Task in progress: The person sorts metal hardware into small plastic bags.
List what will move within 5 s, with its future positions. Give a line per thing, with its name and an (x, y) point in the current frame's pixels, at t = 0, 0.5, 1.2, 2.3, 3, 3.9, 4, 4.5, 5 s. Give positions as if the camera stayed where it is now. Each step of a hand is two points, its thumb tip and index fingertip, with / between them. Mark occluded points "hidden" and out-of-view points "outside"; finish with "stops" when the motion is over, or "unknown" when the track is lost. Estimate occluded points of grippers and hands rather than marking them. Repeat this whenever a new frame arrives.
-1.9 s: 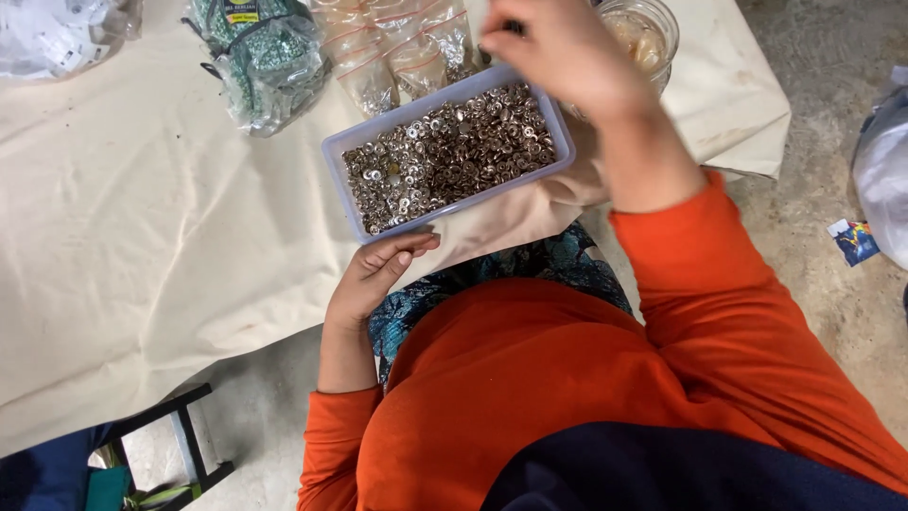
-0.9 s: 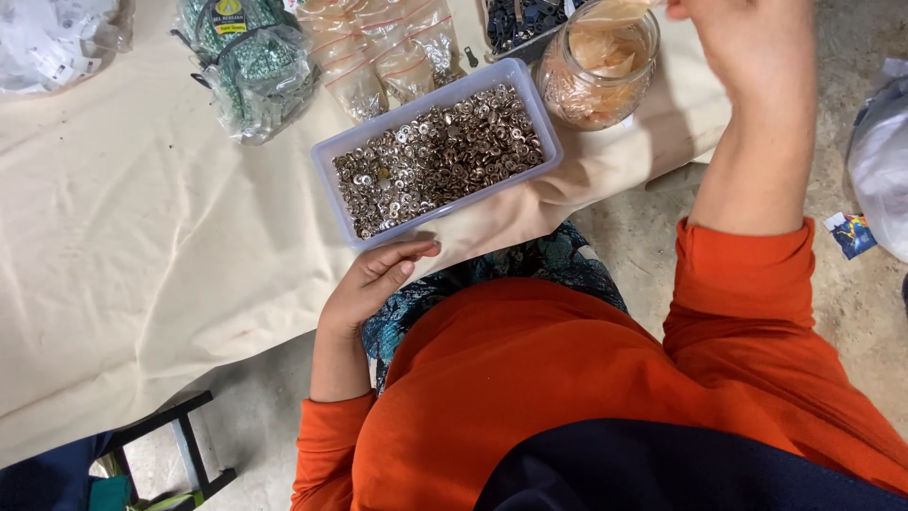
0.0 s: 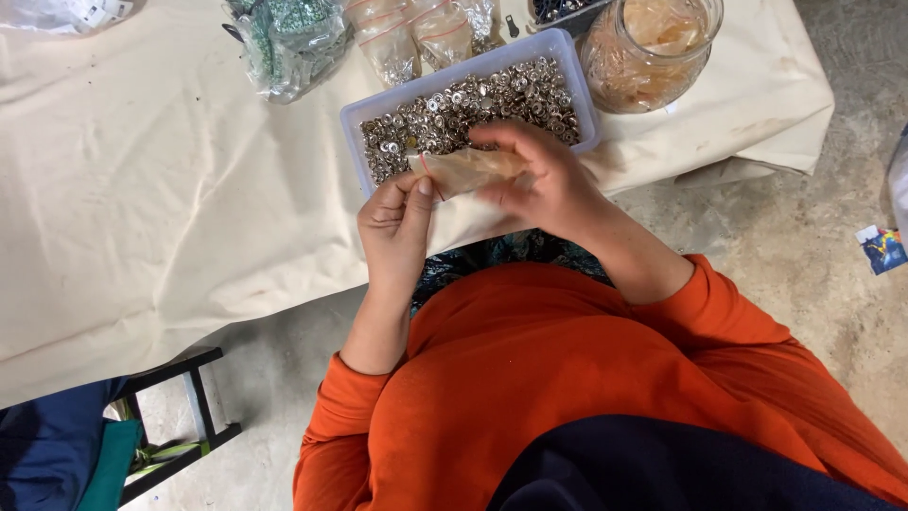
small tan-tinted zip bag: (467, 170) (463, 168) (442, 190) (454, 273) (328, 180) (425, 132) stops
pinch of silver metal snaps: hidden hidden hidden hidden hidden (464, 91) (462, 91) (455, 88) (440, 99)
left hand: (422, 179)/(432, 173) (416, 184)/(427, 179) (440, 189)/(444, 170) (469, 279)/(465, 277) (335, 200)/(318, 146) (444, 144)/(425, 104) (442, 143)/(424, 103) (444, 141)/(429, 104) (444, 141)/(434, 106)
right hand: (478, 199)/(485, 133) (509, 130)/(498, 143) (495, 170)/(477, 158) (464, 286)/(469, 276) (451, 152)/(440, 143) (451, 107)/(439, 102) (448, 107)/(436, 104) (446, 102)/(429, 103) (446, 101)/(429, 94)

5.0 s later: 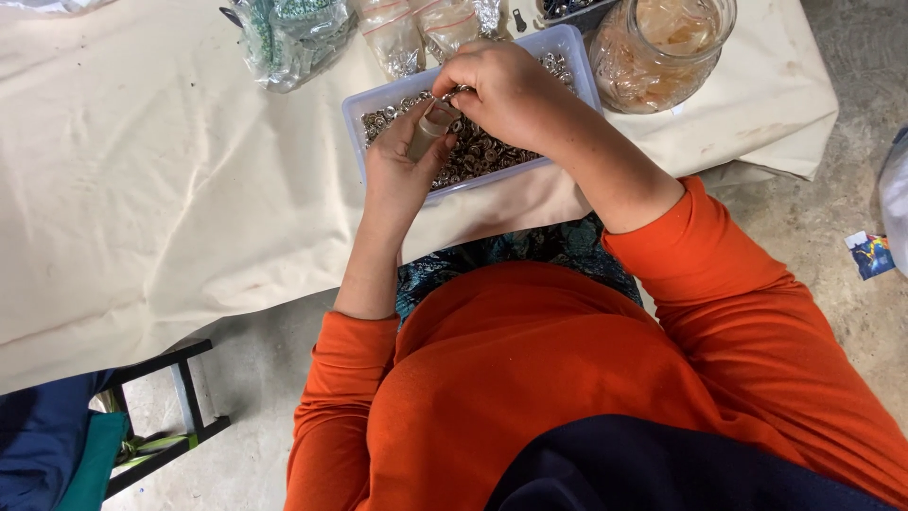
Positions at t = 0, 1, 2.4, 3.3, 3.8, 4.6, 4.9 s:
pinch of silver metal snaps: hidden hidden hidden hidden hidden (478, 86) (440, 85)
right hand: (454, 98)/(437, 91) (486, 124)/(482, 123) (478, 133)/(472, 128) (443, 112)/(437, 101) (465, 101)/(453, 93) (475, 95)/(466, 79) (440, 97)/(429, 76)

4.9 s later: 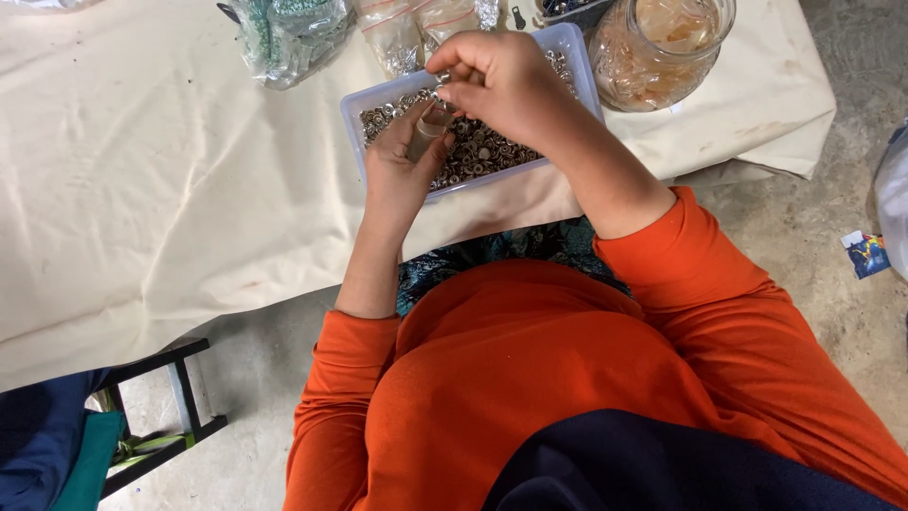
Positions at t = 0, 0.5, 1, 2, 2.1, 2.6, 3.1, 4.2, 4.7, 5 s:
small tan-tinted zip bag: (428, 131) (426, 132) (427, 128) (429, 132) (429, 132) (427, 129) (422, 126) (425, 131) (426, 128) (408, 118)
pinch of silver metal snaps: (441, 81) (436, 100) hidden hidden hidden hidden hidden hidden hidden hidden
left hand: (447, 138)/(437, 101) (446, 139)/(431, 103) (445, 135)/(432, 102) (449, 138)/(436, 101) (450, 139)/(437, 102) (448, 136)/(433, 99) (440, 132)/(425, 97) (447, 138)/(432, 98) (444, 136)/(428, 97) (427, 124)/(406, 91)
right hand: (441, 92)/(430, 71) (436, 113)/(421, 85) (488, 139)/(478, 116) (449, 102)/(435, 92) (450, 106)/(433, 98) (454, 102)/(441, 99) (487, 120)/(471, 116) (450, 115)/(438, 106) (446, 99)/(438, 97) (476, 163)/(441, 146)

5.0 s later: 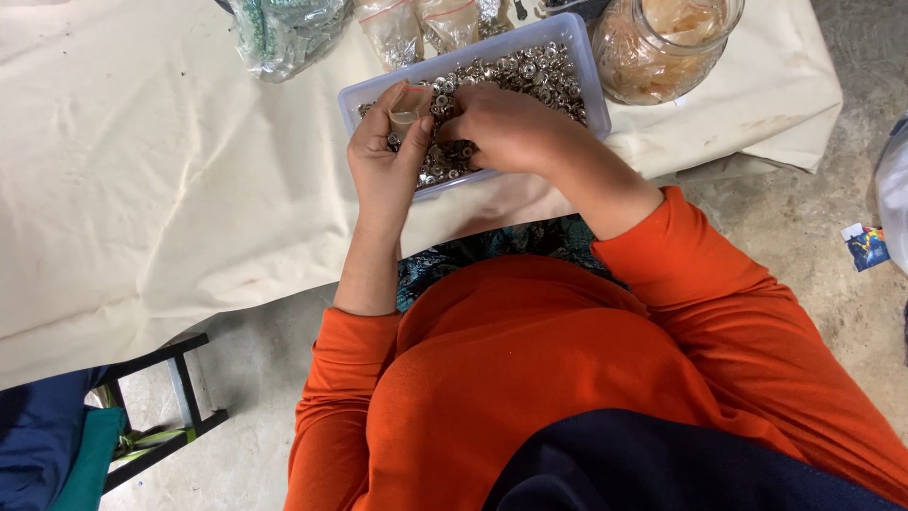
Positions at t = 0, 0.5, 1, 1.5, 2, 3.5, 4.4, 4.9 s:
pinch of silver metal snaps: hidden (490, 86) (495, 61) (429, 80) (428, 95) hidden hidden hidden
left hand: (427, 120)/(404, 85) (433, 122)/(416, 88) (437, 125)/(417, 89) (441, 129)/(426, 89) (441, 126)/(424, 84) (441, 127)/(426, 89) stops
right hand: (477, 159)/(441, 142) (488, 96)/(478, 89) (487, 72)/(475, 63) (420, 93)/(410, 80) (424, 103)/(411, 85) (439, 82)/(428, 76) (432, 100)/(416, 96) (504, 151)/(502, 118)

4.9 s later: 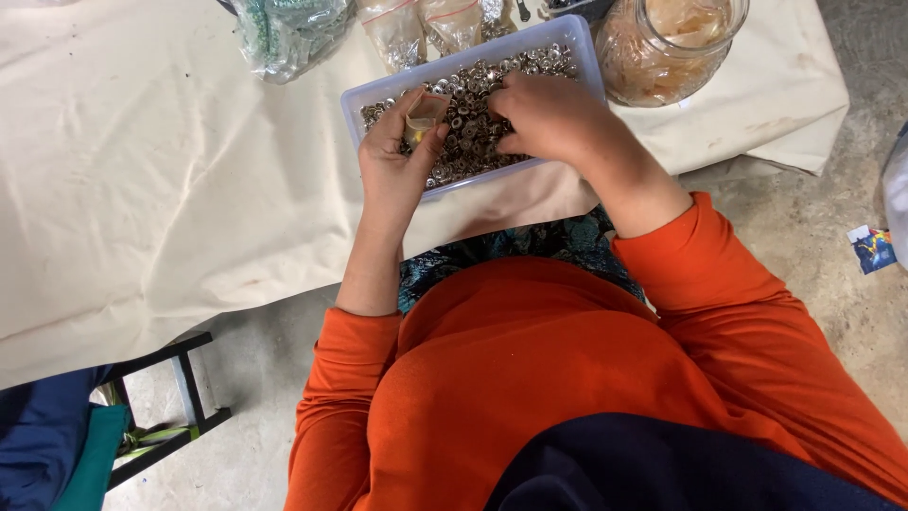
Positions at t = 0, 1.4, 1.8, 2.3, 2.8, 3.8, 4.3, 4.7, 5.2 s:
small tan-tinted zip bag: (423, 119) (414, 119) (422, 137) (444, 126) outside (504, 19) stops
left hand: (440, 126)/(423, 91) (435, 127)/(423, 89) (397, 118)/(409, 65) (467, 152)/(464, 135) (463, 188)/(448, 141) (404, 218)/(353, 170) (410, 218)/(354, 171) (396, 225)/(334, 173) (470, 179)/(468, 204)
right hand: (506, 151)/(504, 117) (439, 83)/(410, 87) (429, 118)/(421, 102) (441, 115)/(451, 111) outside outside (674, 19)/(659, 14) unknown

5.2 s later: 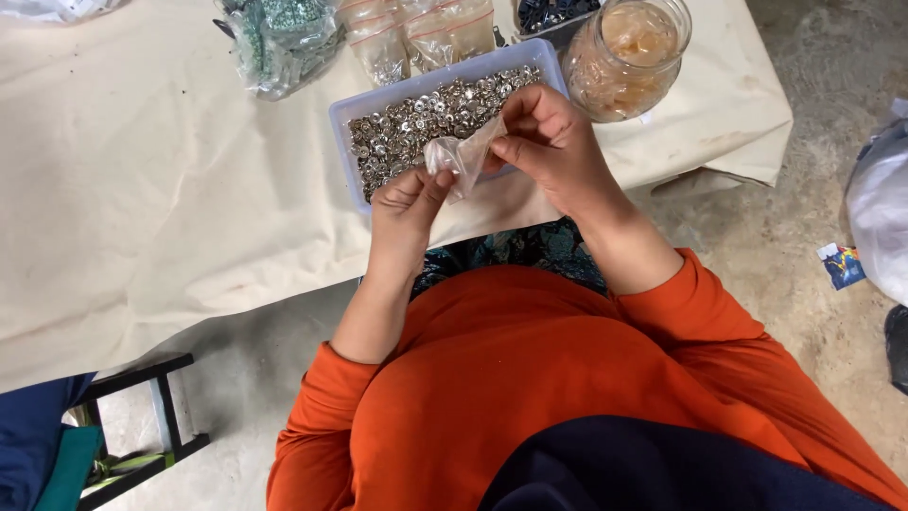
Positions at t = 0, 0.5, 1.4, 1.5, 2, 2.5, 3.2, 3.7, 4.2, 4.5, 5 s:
small clear zip bag: (463, 155) (450, 176) (456, 176) (445, 176) (438, 175) (421, 183) (466, 224) (438, 255) (444, 233) (453, 219) (462, 266)
left hand: (447, 173)/(446, 197) (427, 183)/(434, 180) (422, 190)/(430, 199) (416, 186)/(426, 195) (429, 182)/(443, 230) (417, 186)/(430, 166) (466, 231)/(469, 194) (447, 235)/(465, 247) (441, 211)/(448, 205) (449, 221)/(461, 206) (469, 288)/(487, 249)
right hand: (493, 141)/(499, 125) (491, 155)/(488, 156) (487, 144)/(485, 152) (474, 159)/(478, 162) (467, 161)/(461, 163) (473, 171)/(468, 155) (458, 240)/(456, 228) (467, 262)/(445, 264) (470, 231)/(460, 229) (469, 217)/(461, 216) (462, 297)/(494, 291)

